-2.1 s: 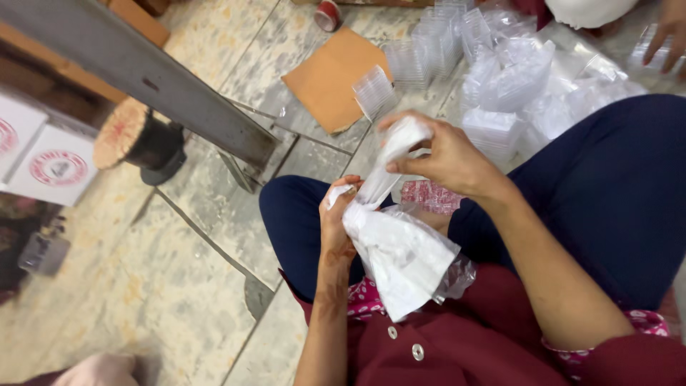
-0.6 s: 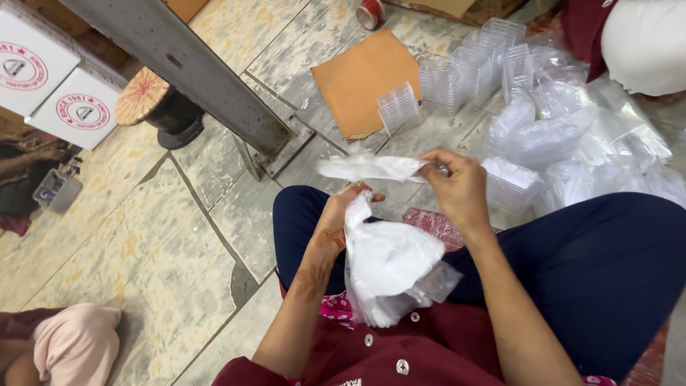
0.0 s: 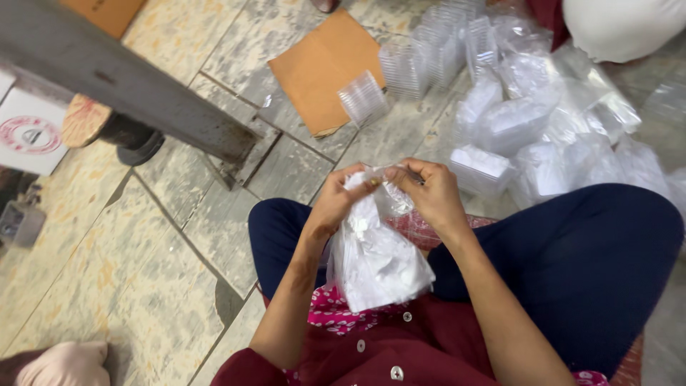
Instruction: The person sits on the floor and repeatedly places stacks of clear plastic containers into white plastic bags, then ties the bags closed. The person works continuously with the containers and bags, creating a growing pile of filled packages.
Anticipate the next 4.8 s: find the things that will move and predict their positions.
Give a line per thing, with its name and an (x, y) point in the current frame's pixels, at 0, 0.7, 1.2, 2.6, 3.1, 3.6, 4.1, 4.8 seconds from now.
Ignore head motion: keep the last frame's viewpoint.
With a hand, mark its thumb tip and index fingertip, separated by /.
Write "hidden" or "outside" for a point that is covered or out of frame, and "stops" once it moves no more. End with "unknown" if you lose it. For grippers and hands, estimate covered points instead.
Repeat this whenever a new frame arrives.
bundle of white plastic bags: (377, 259) (355, 260) (398, 265) (399, 279) (389, 260) (394, 284) (384, 263) (400, 272)
translucent plastic bag: (392, 193) (408, 194) (413, 220) (447, 223) (429, 219) (439, 229) (427, 222) (426, 215)
left hand: (373, 181)/(374, 177) (369, 197)/(377, 189) (395, 191)/(403, 172) (407, 187)/(428, 190) (386, 192)/(385, 186) (397, 191)/(407, 184) (395, 191)/(395, 193) (378, 180)/(385, 181)
right hand: (391, 174)/(394, 179) (414, 163)/(417, 165) (418, 164)/(421, 174) (433, 154)/(431, 180) (414, 179)/(411, 178) (418, 174)/(432, 176) (405, 190)/(406, 175) (406, 172)/(412, 173)

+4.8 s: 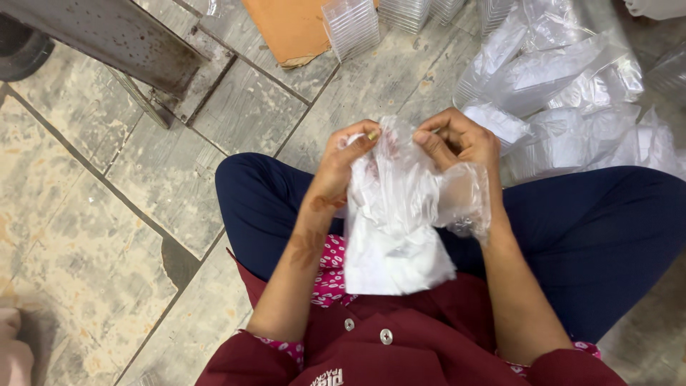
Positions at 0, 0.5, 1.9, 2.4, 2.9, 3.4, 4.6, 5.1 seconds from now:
bundle of white plastic bags: (394, 241) (408, 241) (373, 260) (328, 188) (327, 175) (319, 189) (382, 135) (375, 138)
translucent plastic bag: (429, 182) (431, 188) (430, 179) (376, 134) (354, 89) (357, 121) (403, 60) (404, 49)
stack of clear plastic containers: (350, 27) (350, 27) (350, 27) (350, 27) (350, 27) (340, 78) (351, 61) (351, 61)
left hand: (375, 138)/(383, 139) (395, 143)/(396, 134) (392, 164)/(399, 163) (357, 100)/(369, 91) (336, 88)/(342, 91) (338, 104)/(350, 105) (337, 70)/(345, 71) (337, 65)/(345, 69)
right hand: (414, 133)/(418, 134) (425, 126)/(428, 125) (482, 94)/(472, 106) (373, 64)/(371, 75) (347, 14)/outside (364, 72)/(341, 45) (379, 17)/(375, 18) (365, 32)/(361, 34)

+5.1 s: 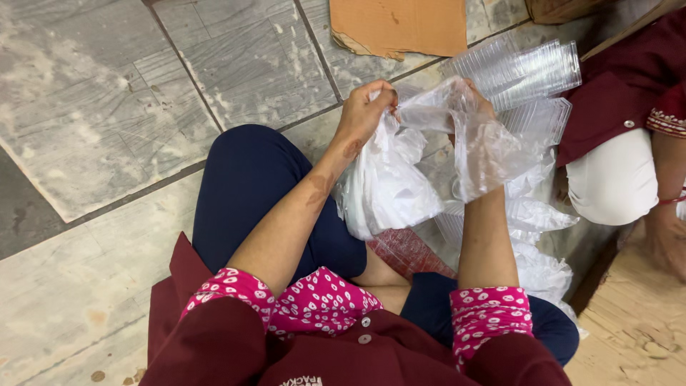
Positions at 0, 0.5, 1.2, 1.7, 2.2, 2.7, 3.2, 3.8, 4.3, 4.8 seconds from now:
bundle of white plastic bags: (386, 182) (373, 161) (373, 162) (371, 165) (373, 163) (367, 163) (363, 170) (361, 175) (374, 184) (385, 199)
translucent plastic bag: (466, 134) (453, 134) (428, 68) (427, 66) (434, 69) (434, 86) (417, 104) (404, 127) (460, 198) (461, 208)
stack of clear plastic containers: (423, 110) (423, 110) (412, 108) (412, 112) (413, 113) (407, 117) (405, 116) (400, 132) (447, 196) (451, 206)
left hand: (393, 90)/(398, 100) (388, 89)/(392, 78) (371, 92)/(373, 85) (370, 93)/(373, 83) (373, 93)/(378, 79) (367, 97)/(373, 86) (363, 101)/(362, 87) (356, 116)/(360, 111) (403, 136)/(410, 120) (401, 132)/(415, 105)
right hand: (444, 91)/(439, 89) (435, 98)/(428, 97) (445, 113)/(442, 99) (417, 134)/(420, 122) (446, 126)/(444, 126) (424, 134)/(419, 136) (405, 126)/(400, 133) (431, 140)/(460, 84) (461, 202)/(446, 182) (426, 135)/(434, 129)

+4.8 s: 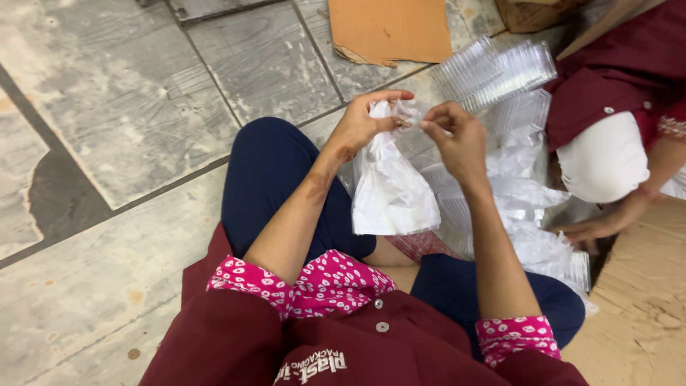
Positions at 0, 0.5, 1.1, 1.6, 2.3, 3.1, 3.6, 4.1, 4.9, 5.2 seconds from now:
bundle of white plastic bags: (390, 184) (384, 187) (376, 181) (375, 190) (397, 196) (360, 219) (362, 228) (365, 211) (374, 198) (371, 203)
translucent plastic bag: (409, 114) (420, 130) (429, 133) (417, 144) (427, 145) (436, 163) (424, 182) (428, 155) (420, 156) (430, 159)
stack of clear plastic containers: (464, 68) (464, 68) (464, 68) (464, 68) (464, 68) (470, 72) (402, 116) (416, 113) stops
left hand: (400, 122)/(411, 99) (406, 128)/(406, 121) (404, 138)/(398, 127) (413, 114)/(423, 104) (420, 120)/(428, 122) (415, 167)/(417, 169) (421, 177)/(418, 184) (402, 135)/(401, 144) (417, 122)/(428, 114) (415, 140)/(427, 131)
right hand: (423, 123)/(429, 118) (414, 134)/(423, 117) (424, 129)/(430, 122) (441, 107)/(440, 118) (453, 103)/(444, 135) (464, 66)/(487, 35) (405, 125)/(415, 93) (475, 145)/(463, 149) (435, 122)/(433, 122) (441, 119)/(442, 121)

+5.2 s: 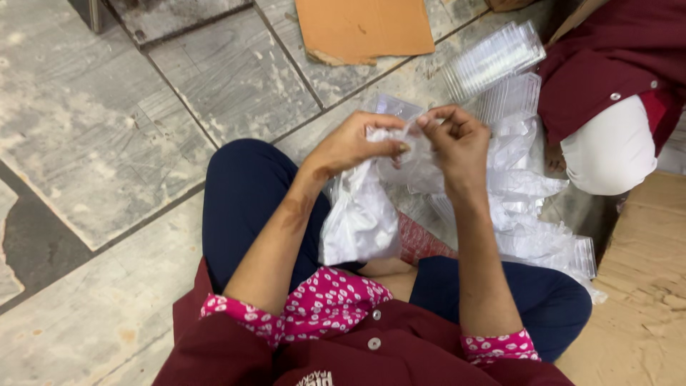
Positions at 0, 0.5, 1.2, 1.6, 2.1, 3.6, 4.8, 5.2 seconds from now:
bundle of white plastic bags: (359, 214) (369, 191) (380, 164) (363, 163) (363, 154) (352, 169) (349, 174) (347, 174)
translucent plastic bag: (416, 163) (405, 143) (419, 126) (419, 136) (417, 132) (402, 116) (383, 129) (377, 130)
stack of clear plastic containers: (394, 112) (394, 112) (394, 112) (394, 112) (401, 115) (387, 122) (378, 138) (375, 137)
left hand: (399, 146)/(411, 133) (366, 101)/(369, 116) (379, 89)/(382, 100) (374, 101)/(379, 88) (374, 87)/(378, 70) (353, 103)/(357, 97) (349, 102)/(344, 92) (343, 116)/(338, 107)
right hand: (424, 120)/(426, 121) (447, 120)/(436, 122) (426, 108)/(425, 101) (404, 127)/(400, 121) (408, 123)/(404, 118) (406, 138)/(416, 127) (386, 144)/(396, 131) (393, 153)/(396, 141)

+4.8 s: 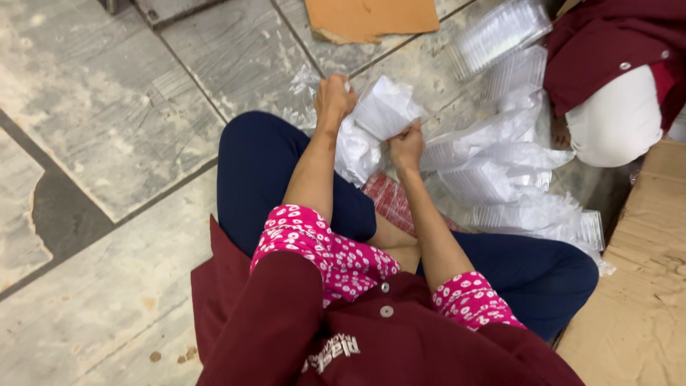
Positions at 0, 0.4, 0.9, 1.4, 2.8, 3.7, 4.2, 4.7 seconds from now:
bundle of white plastic bags: (356, 152) (353, 153) (359, 157) (388, 174) (386, 171) (400, 192) (390, 198) (384, 181)
translucent plastic bag: (388, 105) (383, 106) (374, 109) (392, 105) (451, 139) (476, 134) stops
stack of clear plastic containers: (384, 112) (380, 111) (372, 111) (393, 107) (447, 141) (476, 148) stops
left hand: (355, 80)/(349, 70) (349, 94)/(343, 86) (337, 106)/(328, 98) (383, 124)/(374, 124) (373, 113)/(381, 110) (379, 125)/(392, 114) (380, 146)/(375, 145) (362, 131)/(369, 153)
right hand: (392, 121)/(401, 108) (399, 129)/(401, 117) (374, 109)/(375, 74) (388, 91)/(408, 67) (462, 136)/(443, 124) (394, 182)/(421, 133) (403, 174)/(426, 131) (429, 150)/(423, 147)

